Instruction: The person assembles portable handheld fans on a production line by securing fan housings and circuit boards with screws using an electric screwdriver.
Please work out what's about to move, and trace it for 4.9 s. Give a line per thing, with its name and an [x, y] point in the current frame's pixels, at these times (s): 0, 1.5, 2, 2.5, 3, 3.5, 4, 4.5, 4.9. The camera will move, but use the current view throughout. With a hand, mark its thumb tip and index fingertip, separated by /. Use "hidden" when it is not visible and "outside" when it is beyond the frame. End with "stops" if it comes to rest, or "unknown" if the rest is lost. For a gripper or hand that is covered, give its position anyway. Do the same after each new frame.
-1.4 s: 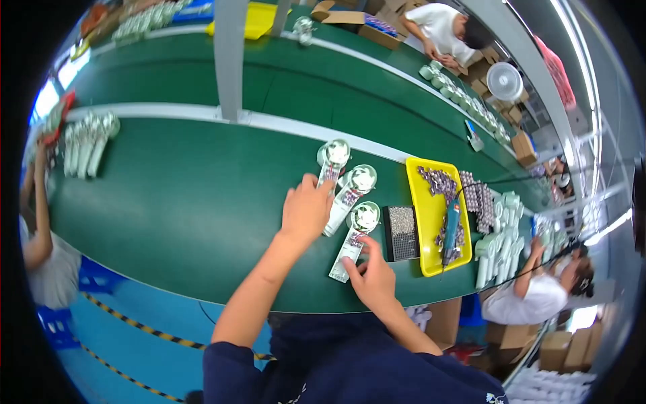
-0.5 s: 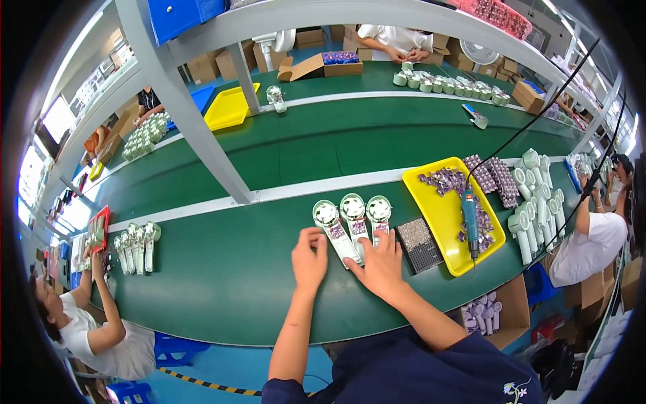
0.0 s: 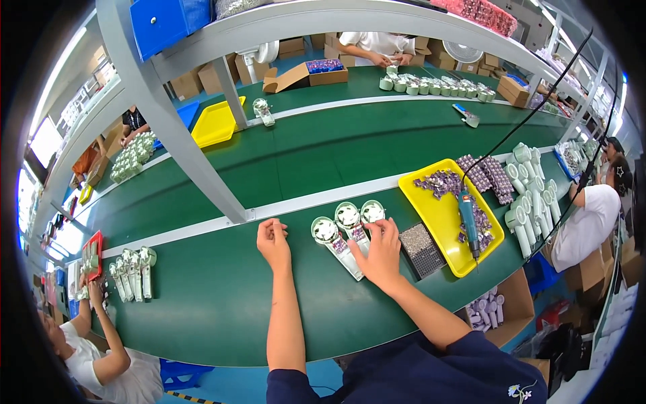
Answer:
bunch of three mint-green fans with circuit boards: [350, 234] [349, 229] [347, 224] [347, 219] [345, 173] [354, 95] stops
left hand: [275, 219]/[277, 220] [339, 240]/[333, 253] [337, 237]/[333, 248] [338, 239]/[337, 238] [328, 233]/[333, 227] [345, 266]/[342, 257] [352, 255]/[348, 250] [329, 241]/[326, 252] [328, 289]/[330, 292]
right hand: [351, 246]/[368, 228] [358, 258]/[368, 237] [355, 247]/[360, 242] [357, 245]/[362, 239] [356, 195]/[362, 191] [356, 107]/[360, 106] [330, 123]/[331, 112] [313, 216]/[307, 216] [315, 240]/[307, 230]

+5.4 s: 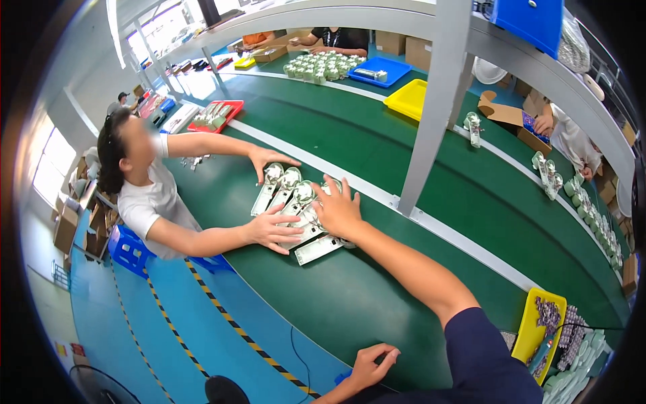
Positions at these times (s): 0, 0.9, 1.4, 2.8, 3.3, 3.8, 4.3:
group of five open mint-green fan housings: [293, 202] [296, 208] [334, 254] [400, 306] stops
open mint-green fan housing: [331, 242] [334, 245] [382, 300] [439, 334] [438, 339] [446, 333] [481, 359]
left hand: [396, 353]/[397, 355] [306, 185]/[288, 171] [344, 228]/[322, 208] [420, 335]/[427, 329] [423, 353]/[426, 339] [429, 356]/[428, 342] [458, 372]/[467, 364]
right hand: [312, 205]/[313, 185] [310, 220]/[310, 192] [353, 272]/[352, 242] outside/[474, 400] outside outside outside

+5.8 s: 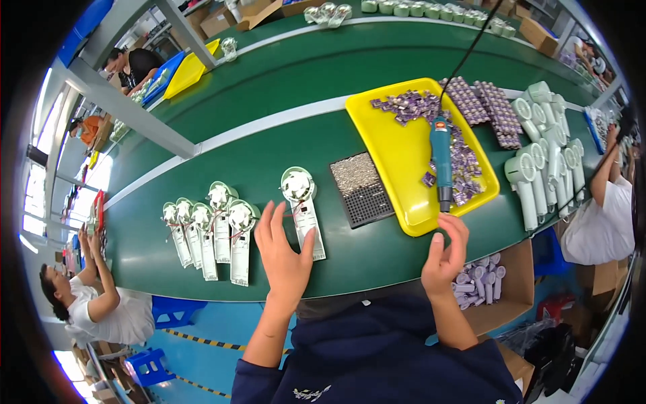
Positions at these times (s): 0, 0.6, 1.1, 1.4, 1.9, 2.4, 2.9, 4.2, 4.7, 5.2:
black screw tray: [361, 189] [372, 187] [369, 189] [368, 201] [384, 250] [368, 269] [346, 264] [338, 248] [338, 242] [338, 239]
left hand: [314, 233]/[290, 205] [383, 201]/[364, 164] [380, 217]/[365, 169] [374, 222]/[357, 164] [347, 270]/[365, 214] [347, 301]/[357, 239] [330, 298]/[335, 237] [328, 286]/[324, 225] [329, 286]/[324, 224] [337, 275]/[320, 224]
right hand: [438, 236]/[439, 223] [437, 227]/[437, 217] [424, 246]/[424, 239] [395, 270]/[405, 246] [388, 296]/[428, 248] [364, 291]/[401, 252] [342, 285]/[377, 244] [335, 272]/[368, 227] [336, 269]/[366, 222] [340, 257]/[358, 205]

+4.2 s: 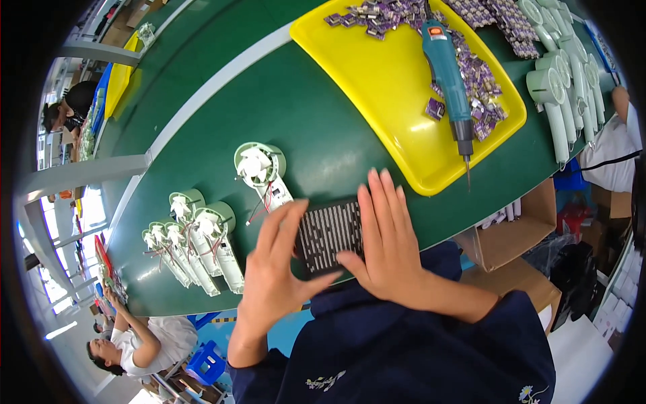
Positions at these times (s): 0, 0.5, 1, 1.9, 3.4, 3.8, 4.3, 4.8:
open mint-green fan housing: [270, 185] [270, 185] [270, 185] [270, 185] [270, 185] [270, 185] [270, 185] [283, 177]
black screw tray: [330, 236] [328, 229] [328, 224] [354, 217] [345, 171] [327, 162] [342, 151] [342, 151]
left hand: [334, 273]/[306, 205] [335, 273]/[305, 206] [342, 253]/[301, 203] [371, 253]/[305, 219] [349, 235]/[304, 194] [342, 215]/[300, 182] [297, 202]/[246, 177] [285, 198]/[279, 184]
right hand: [337, 258]/[365, 189] [337, 252]/[360, 183] [338, 239]/[343, 163] [415, 254]/[415, 180] [377, 214]/[389, 166] [389, 193]/[397, 147] [448, 121]/[443, 95] [430, 147]/[408, 148]

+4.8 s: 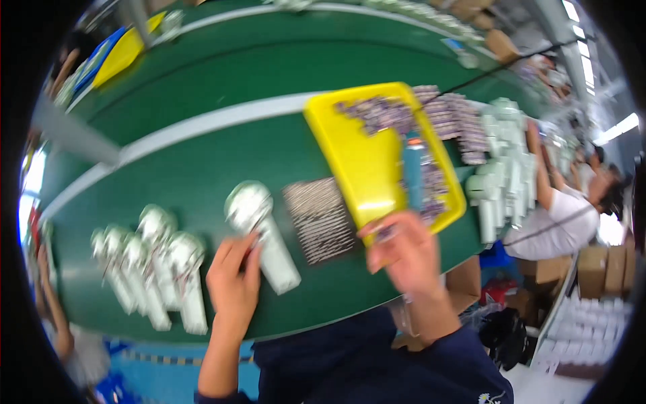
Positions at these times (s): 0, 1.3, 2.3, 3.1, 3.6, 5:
open mint-green fan housing: [260, 232] [253, 263] [255, 264] [260, 266] [275, 261] [281, 256]
small purple circuit board: [385, 232] [264, 274] [262, 277] [267, 274] [281, 270] [288, 265]
teal electric screwdriver: [414, 174] [414, 174] [414, 174] [414, 174] [440, 164] [411, 248]
left hand: [254, 252]/[252, 238] [248, 265]/[238, 258] [263, 281]/[256, 268] [267, 285]/[260, 276] [280, 284]/[276, 274] [290, 281]/[284, 272]
right hand: [391, 228]/[374, 226] [280, 286]/[264, 267] [281, 284]/[267, 269] [388, 211]/[398, 182] [445, 195]/[436, 184] [470, 298]/[430, 228]

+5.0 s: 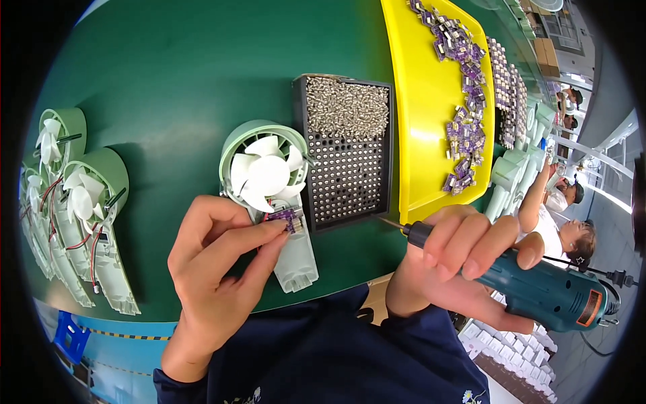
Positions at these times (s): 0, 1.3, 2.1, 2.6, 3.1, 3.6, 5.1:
teal electric screwdriver: [520, 281] [503, 274] [518, 325] [515, 322] [517, 356] [510, 369] outside
left hand: [275, 236]/[270, 225] [294, 241]/[296, 221] [293, 242]/[292, 225] [291, 243]/[299, 227] [291, 252]/[300, 236] [290, 233]/[287, 203] [279, 233]/[278, 218]
right hand: [525, 342]/[539, 259] [533, 312]/[531, 229] [533, 343]/[538, 255] [540, 345]/[534, 255] [519, 378]/[511, 303] [504, 395]/[516, 325] outside/[450, 364]

